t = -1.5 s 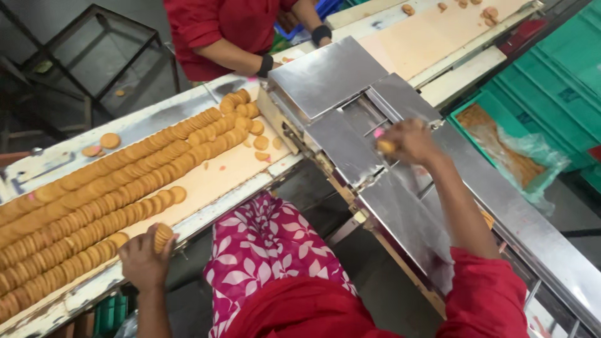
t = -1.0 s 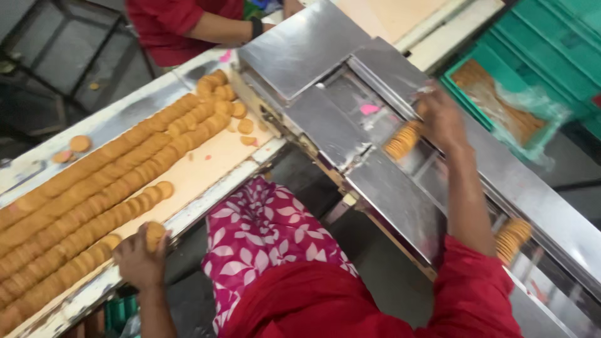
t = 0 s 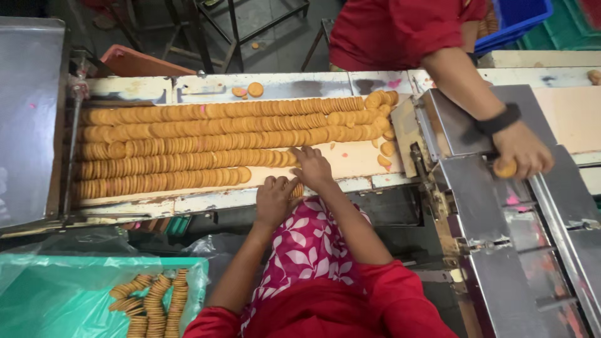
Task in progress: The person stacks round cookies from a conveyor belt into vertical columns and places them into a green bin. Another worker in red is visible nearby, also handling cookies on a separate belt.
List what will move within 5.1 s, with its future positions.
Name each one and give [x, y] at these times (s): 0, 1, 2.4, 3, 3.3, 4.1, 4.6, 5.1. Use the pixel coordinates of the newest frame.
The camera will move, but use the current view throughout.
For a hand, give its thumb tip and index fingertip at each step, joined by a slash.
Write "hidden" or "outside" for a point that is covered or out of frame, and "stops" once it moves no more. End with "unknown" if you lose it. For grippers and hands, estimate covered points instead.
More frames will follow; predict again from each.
stack of round cookies: [292, 191] [560, 191] outside hidden hidden hidden hidden hidden
stack of round cookies: [302, 157] outside outside hidden hidden hidden hidden hidden
small handful of round cookies: hidden hidden [373, 205] [297, 207] [290, 210] [288, 220] [307, 230] [288, 237]
stack of round cookies: hidden hidden hidden [371, 136] [373, 133] [371, 140] [551, 204] [587, 254]
left hand: [304, 199]/[298, 179] [489, 191]/[507, 155] [361, 187]/[376, 183] [294, 194]/[300, 190] [287, 198]/[293, 198] [287, 208]/[292, 205] [305, 209]/[311, 217] [288, 217]/[291, 229]
right hand: [294, 169]/[293, 148] [545, 191]/[557, 165] [390, 216]/[380, 198] [355, 155]/[368, 132] [357, 146]/[364, 128] [363, 150]/[362, 133] [498, 202]/[528, 180] [560, 259]/[572, 230]

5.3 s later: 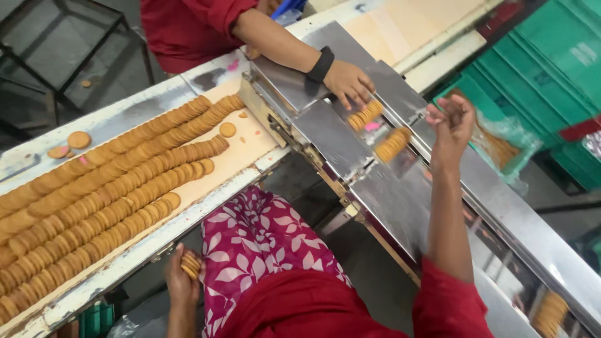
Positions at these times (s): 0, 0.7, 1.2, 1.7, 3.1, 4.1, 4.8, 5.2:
stack of round cookies: hidden [215, 139] [228, 136] [351, 103] hidden hidden hidden hidden
stack of round cookies: hidden hidden hidden hidden [218, 148] [223, 151] [413, 181] [428, 168]
stack of round cookies: hidden hidden hidden hidden [194, 177] [180, 196] [199, 185] [196, 182]
left hand: [178, 245]/[188, 252] [160, 227]/[160, 235] [158, 227]/[160, 238] [155, 224]/[159, 236] [218, 185]/[212, 172] [201, 193]/[187, 185] [215, 186]/[201, 177] [209, 185]/[195, 175]
right hand: [439, 118]/[455, 99] [209, 155]/[207, 135] [218, 151]/[216, 136] [348, 114]/[349, 91] [257, 142]/[252, 137] [222, 165]/[217, 148] [413, 194]/[409, 171] [370, 171]/[371, 158]

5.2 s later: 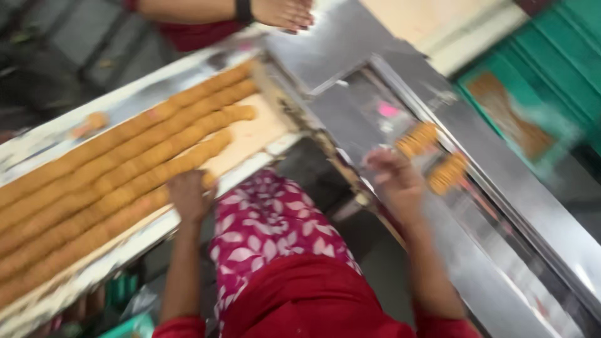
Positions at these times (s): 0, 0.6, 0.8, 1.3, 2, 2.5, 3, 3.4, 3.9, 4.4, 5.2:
stack of round cookies: hidden [158, 196] [164, 193] [195, 175] [422, 119] [476, 171] [527, 222] [527, 222] [527, 222] [527, 222] hidden
stack of round cookies: hidden [103, 221] [120, 217] [138, 202] [206, 192] [459, 134] [492, 185] [492, 185] [492, 185] [554, 266] hidden
small handful of round cookies: hidden hidden hidden hidden hidden hidden hidden [276, 191] [283, 198] [299, 211] [194, 232]
left hand: [215, 184]/[201, 174] [122, 231]/[111, 215] [153, 221]/[146, 202] [194, 201]/[180, 182] [218, 191]/[201, 173] [427, 141]/[422, 118] [346, 157]/[359, 145] [255, 185]/[273, 176] [278, 201]/[276, 184] [289, 203]/[297, 196] [183, 225]/[188, 221]
right hand: [382, 175]/[383, 161] [209, 190]/[190, 177] [212, 191]/[196, 172] [208, 196]/[197, 175] [383, 134]/[383, 101] [463, 163]/[449, 136] [365, 171]/[358, 154] [323, 195]/[322, 170] [502, 266]/[532, 274] [495, 248]/[513, 244] [258, 139]/[252, 119]

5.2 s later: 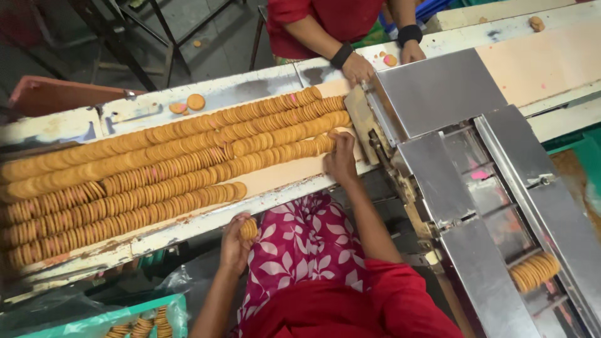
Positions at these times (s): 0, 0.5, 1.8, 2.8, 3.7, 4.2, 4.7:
small handful of round cookies: [249, 229] [268, 230] [304, 180] hidden hidden hidden hidden
stack of round cookies: [331, 142] [325, 145] [323, 140] [507, 199] [549, 282] hidden hidden
stack of round cookies: hidden hidden hidden hidden hidden [234, 190] [264, 183]
stack of round cookies: hidden hidden hidden hidden hidden [181, 210] [219, 203]
left hand: [240, 219]/[245, 216] [265, 226]/[270, 218] [306, 192]/[305, 170] [490, 209]/[506, 179] [341, 254]/[350, 230] [163, 217]/[159, 201] [243, 208]/[226, 186]
right hand: [331, 153]/[332, 132] [321, 156]/[320, 137] [318, 153]/[319, 133] [525, 203]/[525, 187] [355, 177]/[352, 174] [259, 196]/[256, 172] [255, 201]/[248, 176]

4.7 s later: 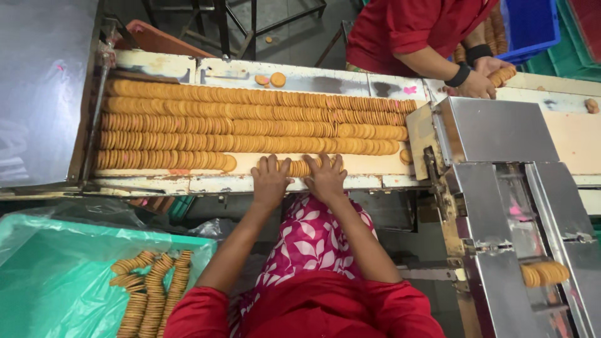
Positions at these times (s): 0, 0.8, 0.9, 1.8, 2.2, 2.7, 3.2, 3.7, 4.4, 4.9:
stack of round cookies: [321, 166] [320, 167] [320, 169] [573, 301] [585, 326] [585, 326] hidden hidden hidden hidden
stack of round cookies: [284, 168] [285, 170] [283, 173] [573, 260] [585, 280] [589, 337] hidden hidden hidden hidden
small handful of round cookies: hidden hidden hidden hidden [520, 254] [357, 206] [288, 183] [296, 189] [315, 192] [365, 219]
stack of round cookies: hidden hidden hidden hidden hidden [404, 155] [381, 147] [367, 150] [394, 144] [586, 246]
left hand: [295, 184]/[289, 159] [295, 181]/[292, 159] [291, 182]/[286, 159] [551, 253]/[558, 237] [518, 264]/[541, 235] [358, 196]/[363, 189] [289, 168]/[294, 172] [300, 186]/[300, 177] [320, 196]/[320, 183] [370, 211]/[376, 206]
right hand: [306, 182]/[307, 158] [303, 180]/[304, 158] [309, 180]/[310, 158] [551, 310]/[547, 277] outside [410, 182]/[412, 163] [381, 149]/[387, 140] [343, 161]/[355, 141] [369, 149]/[381, 124] [528, 239]/[535, 216]

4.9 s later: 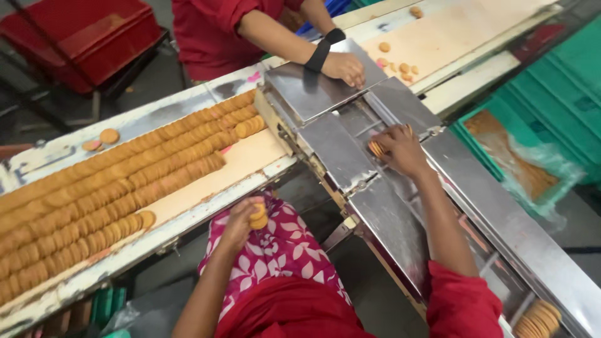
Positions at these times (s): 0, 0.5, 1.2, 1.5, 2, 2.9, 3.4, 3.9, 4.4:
small handful of round cookies: [257, 216] [246, 180] hidden hidden hidden hidden hidden hidden hidden
stack of round cookies: [388, 142] [362, 167] [362, 167] hidden hidden hidden hidden hidden hidden
stack of round cookies: hidden [198, 165] [223, 152] [229, 157] [234, 162] [401, 171] [437, 208] [437, 208] hidden
stack of round cookies: hidden [159, 182] [184, 168] [194, 168] [193, 174] [391, 139] [405, 176] [405, 176] hidden
left hand: [257, 207]/[262, 199] [239, 172]/[241, 167] [180, 182]/[174, 172] [209, 181]/[198, 166] [209, 179]/[196, 163] [394, 158]/[392, 133] [407, 147]/[392, 126] [254, 176]/[249, 165] [181, 159]/[177, 146]
right hand: [381, 155]/[373, 135] [247, 181]/[240, 158] [235, 160]/[230, 143] [230, 172]/[220, 152] [227, 175]/[223, 154] [417, 182]/[399, 160] [466, 186]/[455, 161] [285, 163]/[266, 155] [233, 138]/[228, 121]

